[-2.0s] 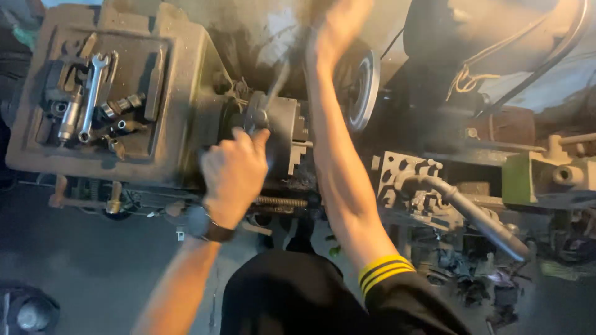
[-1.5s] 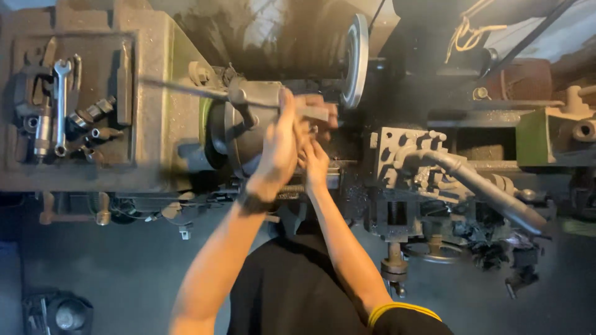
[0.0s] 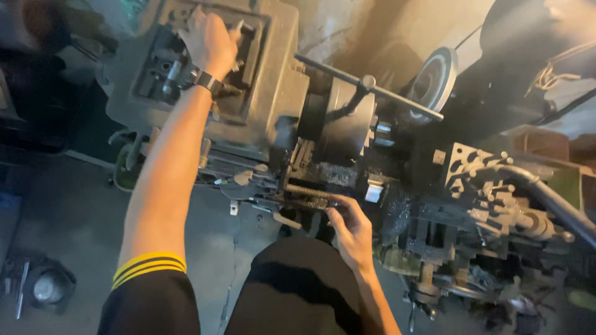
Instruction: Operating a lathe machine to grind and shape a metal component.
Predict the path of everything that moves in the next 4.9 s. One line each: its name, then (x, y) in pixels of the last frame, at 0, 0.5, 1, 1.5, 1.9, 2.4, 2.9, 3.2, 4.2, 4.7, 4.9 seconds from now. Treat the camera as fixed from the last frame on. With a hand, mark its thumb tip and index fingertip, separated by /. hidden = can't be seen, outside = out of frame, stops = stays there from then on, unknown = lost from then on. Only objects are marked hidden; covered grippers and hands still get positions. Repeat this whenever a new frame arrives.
T-handle chuck key: (366, 86) (366, 86) (366, 86) (366, 86) (366, 86) (366, 86) (366, 86) (368, 99) (374, 97) (366, 104) (363, 107)
short pointed metal workpiece: (237, 30) hidden hidden hidden hidden (229, 48) stops
long steel rod: hidden hidden hidden (296, 205) (277, 230) (326, 231) (435, 187) (459, 162) (429, 148) (418, 147) (417, 146)
left hand: (238, 30)/(221, 22) (297, 213)/(297, 200) (289, 230)/(286, 225) (298, 222)/(292, 224) (278, 258)/(271, 262) (313, 265)/(303, 264) (360, 113)/(348, 67) (408, 194)/(414, 119) (398, 107)/(391, 49) (419, 111)/(433, 67) (389, 121)/(367, 66)
right hand: (328, 210)/(329, 198) (312, 181)/(314, 183) (312, 168)/(313, 166) (309, 179)/(306, 178) (298, 156)/(299, 155) (343, 229)/(337, 230) (430, 191)/(422, 184) (448, 163)/(445, 158) (427, 146)/(415, 142) (419, 145)/(407, 143) (418, 146)/(406, 144)

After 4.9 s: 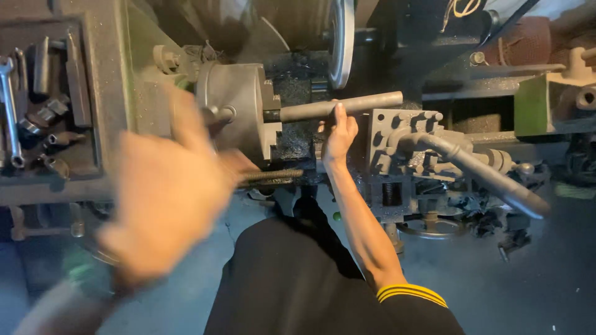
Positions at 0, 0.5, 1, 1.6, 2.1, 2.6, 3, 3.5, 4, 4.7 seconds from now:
T-handle chuck key: (212, 114) (210, 104) (196, 80) (190, 92) (195, 89) (217, 79) (225, 66) (234, 54) (373, 185) (358, 207)
long steel rod: (341, 107) (328, 110) (304, 110) (308, 107) (309, 108) (309, 114) stops
left hand: (237, 131)/(179, 64) (228, 185)/(198, 138) (107, 74)/(132, 59) (179, 189)/(180, 179) (174, 149)/(165, 123) (170, 139)/(170, 124) (163, 109)/(168, 101) (167, 152)/(149, 129) (212, 56)/(200, 69) (228, 171)/(210, 160)
right hand: (342, 106)/(330, 106) (332, 109)/(319, 105) (290, 112)/(282, 117) (297, 113)/(298, 110) (297, 103)/(294, 116) (237, 83)/(226, 40) (245, 76)/(257, 62) (220, 77)/(231, 52) (361, 194)/(361, 185) (347, 212)/(349, 206)

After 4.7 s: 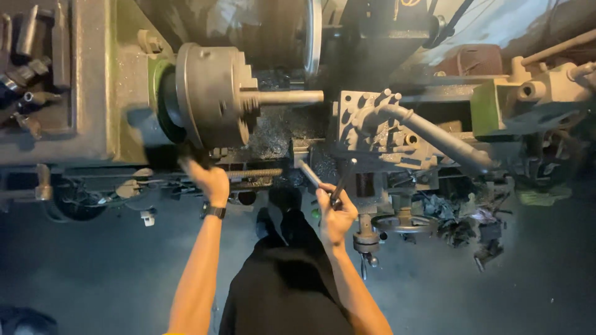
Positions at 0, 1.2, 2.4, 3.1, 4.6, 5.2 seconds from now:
T-handle chuck key: (331, 191) (310, 99) (312, 187) (290, 182) (188, 38) (197, 42)
left hand: (204, 158)/(187, 146) (187, 76)/(181, 63) (214, 163)/(198, 150) (197, 87)/(185, 73) (172, 40)/(156, 37) (219, 53)/(195, 37)
right hand: (319, 191)/(321, 186) (308, 119)/(302, 115) (302, 193)/(298, 190) (290, 185)/(290, 175) (253, 28)/(263, 17) (289, 106)/(291, 87)

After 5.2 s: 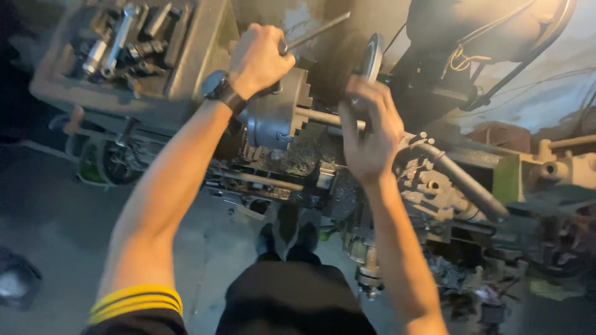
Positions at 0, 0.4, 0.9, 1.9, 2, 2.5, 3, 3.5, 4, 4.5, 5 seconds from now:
T-handle chuck key: (284, 48) (270, 187) (275, 188) (281, 179) stops
jointed metal arm with clamps: hidden hidden hidden (256, 179) (260, 199) (311, 194) (311, 218) (341, 140) (411, 109) (402, 123) (398, 128)
cross-slide crank with dial: (369, 277) (369, 277) (369, 277) (369, 277) (369, 277) (369, 277) (355, 285) (377, 277) stops
left hand: (292, 64)/(277, 47) (271, 199)/(272, 193) (278, 175)/(274, 179) (245, 191)/(244, 189) (247, 206)/(245, 203) (293, 198)/(296, 195) (299, 218)/(302, 211) (304, 148)/(325, 135) (391, 108)/(396, 98) (373, 117)/(390, 111) (379, 122)/(386, 115)
right hand: (342, 109)/(350, 93) (343, 196)/(340, 192) (297, 204)/(295, 202) (316, 227)/(317, 224) (339, 236)/(340, 233) (372, 305)/(391, 302) (350, 292)/(354, 295) (376, 314)/(378, 306) (470, 167)/(471, 176) (468, 168)/(470, 188) (467, 168)/(469, 189)

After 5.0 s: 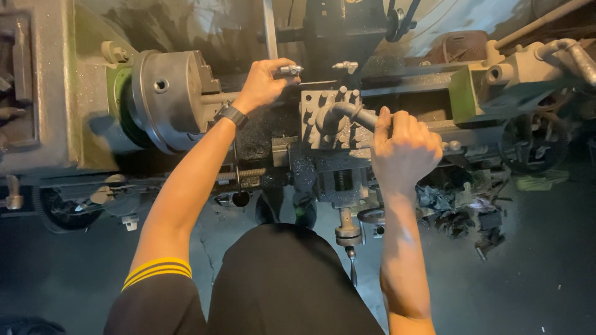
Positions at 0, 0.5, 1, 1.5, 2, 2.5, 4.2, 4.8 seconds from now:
jointed metal arm with clamps: (317, 80) (284, 84) (248, 86) (248, 86) (248, 86) (250, 86) hidden (244, 100)
tool post with long lever: (333, 118) (335, 118) (333, 120) (331, 115) (331, 115) (329, 118) (308, 124) (308, 124)
carriage handwheel: (372, 215) (372, 215) (372, 215) (372, 215) (372, 215) (372, 215) (381, 218) (388, 231)
left hand: (295, 79)/(300, 70) (261, 80)/(262, 75) (224, 85)/(215, 81) (223, 82)/(216, 80) stops
right hand: (383, 108)/(392, 129) (385, 108)/(393, 131) (424, 148)/(426, 150) (418, 133)/(426, 116) (394, 123)/(399, 106) (400, 78)/(412, 65) (353, 234)/(357, 243) (392, 259)/(396, 260)

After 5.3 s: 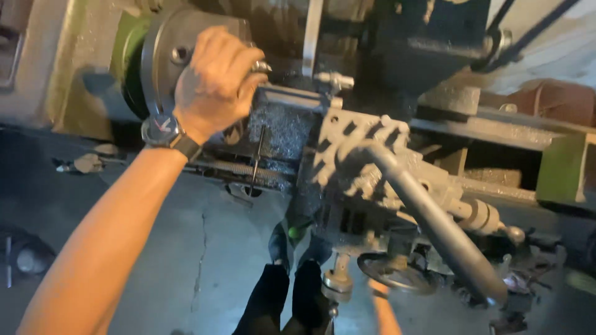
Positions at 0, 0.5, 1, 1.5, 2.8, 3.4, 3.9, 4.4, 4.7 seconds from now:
stepped metal arbor with nut: hidden hidden hidden hidden outside outside (160, 107) outside (440, 85)

